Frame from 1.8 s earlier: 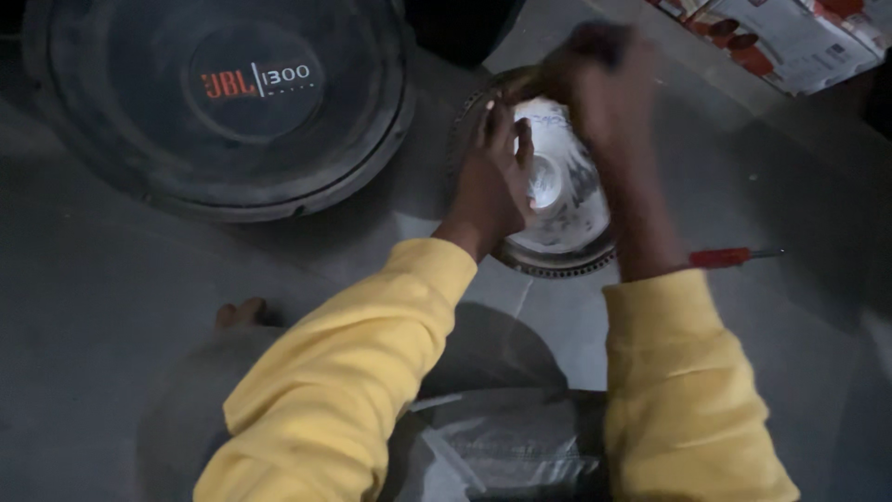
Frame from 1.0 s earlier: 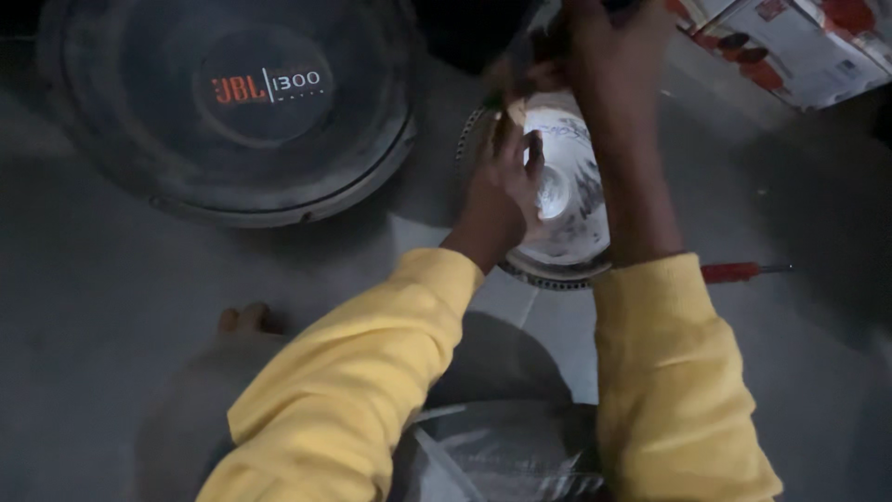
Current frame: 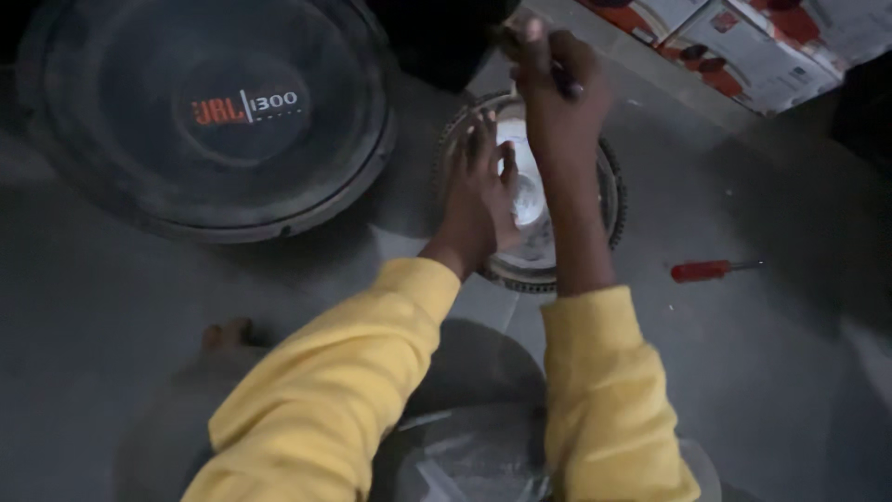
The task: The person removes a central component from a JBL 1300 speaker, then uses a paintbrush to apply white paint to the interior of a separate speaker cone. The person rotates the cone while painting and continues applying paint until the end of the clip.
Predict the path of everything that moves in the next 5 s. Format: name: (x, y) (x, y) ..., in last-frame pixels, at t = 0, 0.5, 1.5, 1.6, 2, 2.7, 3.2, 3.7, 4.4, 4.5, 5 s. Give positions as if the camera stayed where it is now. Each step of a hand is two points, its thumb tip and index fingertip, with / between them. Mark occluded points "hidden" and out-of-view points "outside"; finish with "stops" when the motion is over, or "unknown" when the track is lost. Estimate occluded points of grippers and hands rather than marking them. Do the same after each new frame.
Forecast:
small speaker with white cone: (528, 191) (534, 196) (529, 193) (529, 193) (536, 208) (542, 212) (580, 232) (577, 225) (560, 216) (561, 217) (534, 193)
black-handled paintbrush: (537, 61) (538, 81) (565, 73) (623, 79) (831, 191) (798, 204) (733, 200) (681, 214) (570, 243) (540, 271) (640, 229)
left hand: (525, 216)/(504, 148) (521, 221)/(508, 143) (529, 209)/(505, 143) (525, 209)/(504, 145) (506, 172)/(501, 119) (463, 158)/(471, 128) (544, 182)/(560, 139) (524, 159)/(554, 131) (511, 142)/(535, 116) (512, 142)/(534, 118) (461, 132)/(465, 114)
right hand: (555, 27)/(540, 50) (575, 42)/(554, 66) (611, 67)/(577, 70) (648, 75)/(617, 73) (875, 230)/(874, 208) (865, 228)/(836, 211) (798, 205)/(779, 197) (721, 192)/(705, 197) (561, 239)/(561, 233) (544, 281)/(553, 284) (647, 231)/(650, 218)

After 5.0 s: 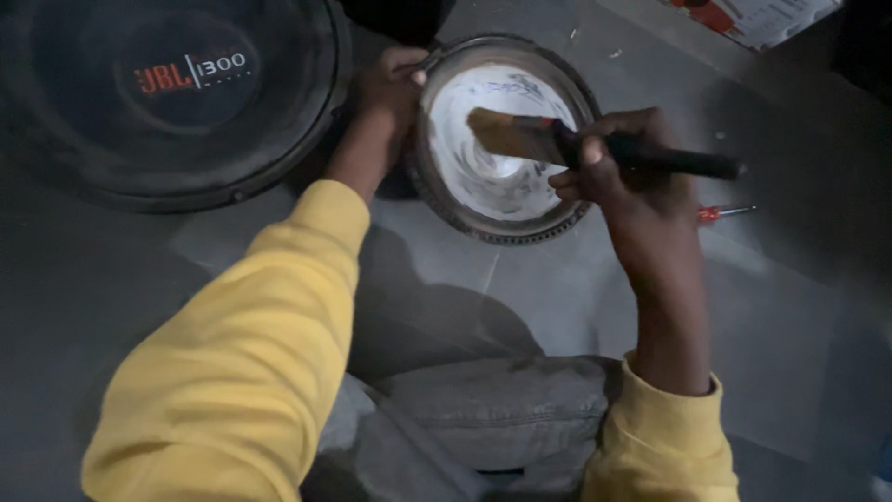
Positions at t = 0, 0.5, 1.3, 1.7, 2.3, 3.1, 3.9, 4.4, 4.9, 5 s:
small speaker with white cone: (506, 139) (515, 134) (517, 141) (515, 138) (526, 133) (525, 135) stops
black-handled paintbrush: (591, 148) (631, 146) (552, 150) (518, 164) (535, 178) (590, 109) (517, 126) (569, 98) (537, 116) (534, 145)
left hand: (424, 78)/(427, 59) (430, 106)/(408, 83) (423, 83)/(422, 81) (428, 79)/(419, 83) (443, 134)/(414, 73) (446, 116)/(421, 67) (454, 115)/(426, 76) (455, 114)/(423, 70) (458, 115)/(432, 70) (455, 113)/(434, 71)
right hand: (596, 147)/(601, 135) (668, 118)/(643, 134) (530, 154)/(520, 141) (520, 156)/(513, 153) (523, 182)/(520, 170) (569, 110)/(571, 111) (513, 125)/(515, 112) (557, 86)/(533, 91) (534, 114)/(530, 121) (549, 108)/(529, 132)

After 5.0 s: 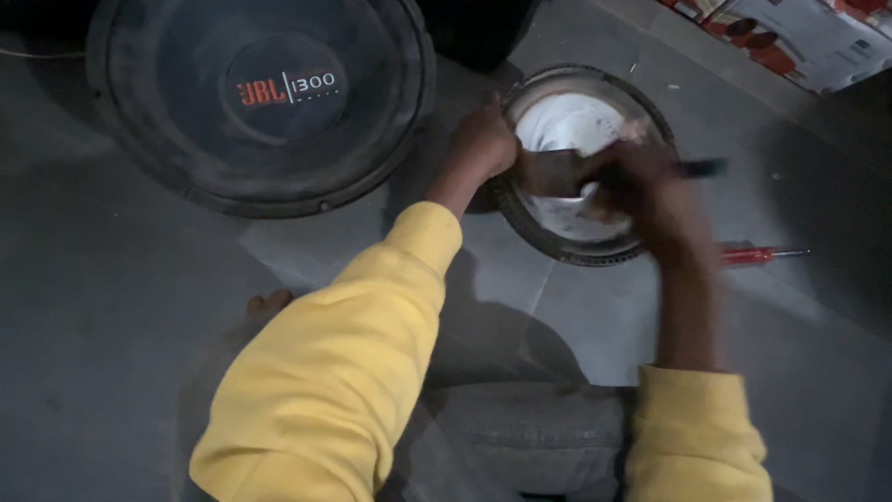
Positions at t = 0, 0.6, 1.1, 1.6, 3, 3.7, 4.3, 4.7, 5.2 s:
small speaker with white cone: (583, 165) (588, 161) (579, 161) (584, 165) (567, 174) (571, 176) stops
black-handled paintbrush: (602, 172) (684, 154) (601, 174) (591, 168) (609, 178) (658, 195) (690, 169) (627, 186) (594, 188)
left hand: (511, 134)/(494, 93) (510, 118)/(510, 115) (491, 120)/(489, 110) (507, 134)/(499, 131) (499, 109)/(499, 97) (491, 120)/(493, 106) (500, 129)/(489, 124) (495, 131)/(479, 115) (502, 122)/(494, 123)
right hand: (621, 138)/(597, 159) (696, 128)/(678, 133) (644, 146)/(625, 157) (615, 143)/(607, 157) (619, 162)/(619, 160) (668, 167)/(666, 161) (692, 149)/(683, 155) (623, 159)/(624, 156) (612, 148)/(606, 147)

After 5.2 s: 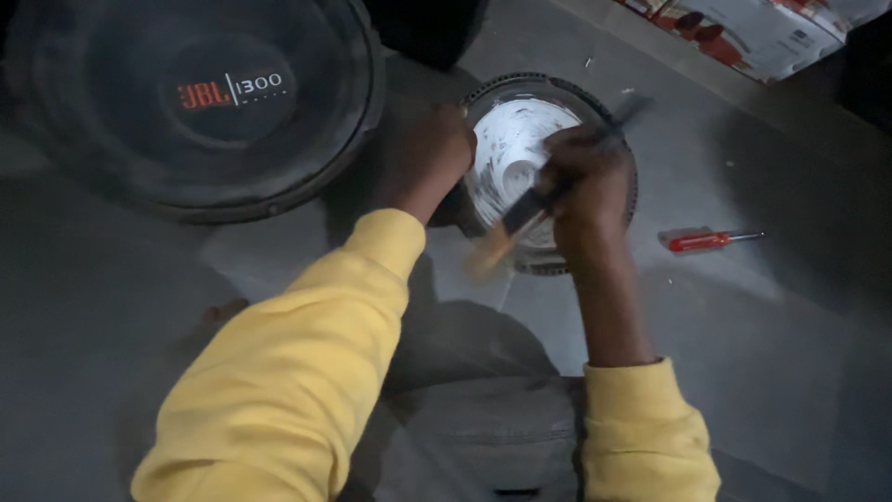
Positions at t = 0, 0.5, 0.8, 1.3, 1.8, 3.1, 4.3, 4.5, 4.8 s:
black-handled paintbrush: (555, 185) (556, 191) (668, 174) (528, 213) (553, 188) (502, 145) (544, 133) (584, 123) (563, 137)
left hand: (467, 121)/(459, 123) (463, 116)/(454, 118) (463, 110)/(454, 127) (465, 108)/(456, 124) (462, 110)/(450, 125) (444, 58)/(423, 81) (458, 87)/(454, 110) (443, 81)/(444, 114) (447, 81)/(449, 117)
right hand: (570, 145)/(564, 145) (562, 155)/(565, 145) (689, 128)/(677, 139) (496, 182)/(507, 202) (530, 147)/(525, 182) (501, 157)/(497, 145) (530, 129)/(533, 123) (571, 125)/(564, 116) (573, 135)/(567, 126)

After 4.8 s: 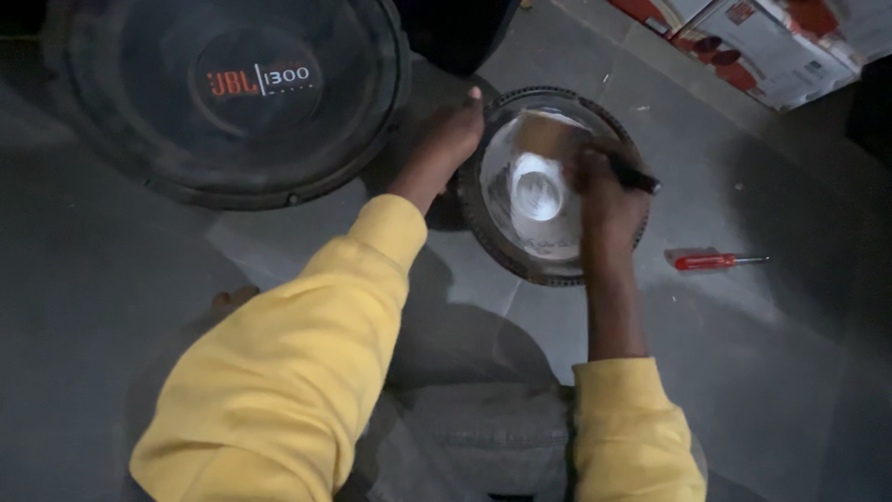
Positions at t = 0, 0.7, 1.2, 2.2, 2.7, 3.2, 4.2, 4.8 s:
black-handled paintbrush: (587, 153) (633, 139) (596, 183) (604, 177) (602, 189) (753, 131) (734, 232) (616, 246)
left hand: (472, 91)/(471, 126) (481, 98)/(475, 125) (487, 102)/(478, 130) (479, 101)/(473, 128) (483, 107)/(478, 137) (482, 114)/(478, 138) (524, 259)/(540, 247) (538, 235)/(537, 241)
right hand: (597, 152)/(591, 143) (607, 160)/(608, 142) (622, 149)/(619, 152) (612, 155)/(624, 157) (611, 172)/(616, 167) (727, 164)/(746, 153) (822, 220)/(768, 214) (611, 238)/(617, 231)

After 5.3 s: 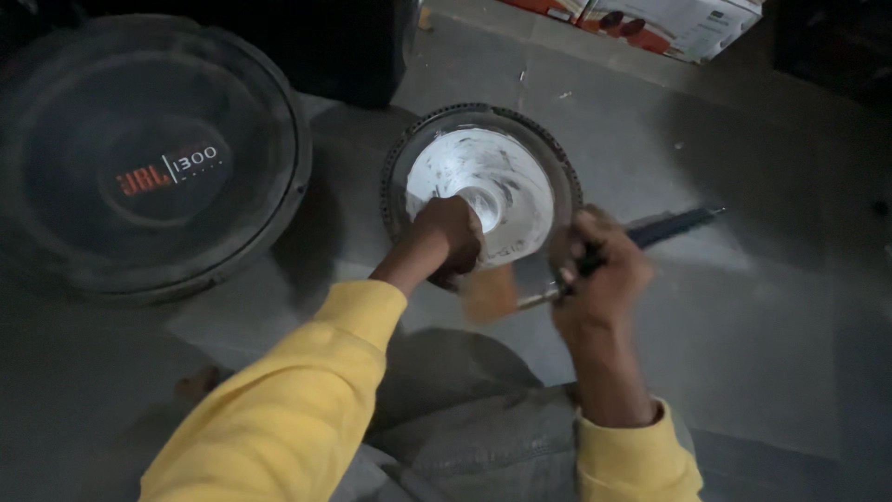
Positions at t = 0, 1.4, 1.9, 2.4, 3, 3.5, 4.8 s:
small speaker with white cone: (481, 199) (496, 201) (499, 205) (493, 201) (490, 199) (491, 198) (502, 197)
black-handled paintbrush: (588, 262) (620, 235) (692, 212) (634, 200) (636, 197) (604, 185) (658, 209)
left hand: (472, 245)/(470, 240) (473, 256)/(467, 229) (432, 158)/(396, 130) (431, 162)/(402, 146) (432, 167)/(400, 143) (435, 171)/(402, 143) (457, 159)/(435, 170)
right hand: (563, 227)/(561, 241) (622, 200)/(624, 230) (695, 172)/(686, 202) (622, 188)/(628, 176) (623, 182)/(624, 176) (587, 177)/(593, 154) (668, 188)/(662, 189)

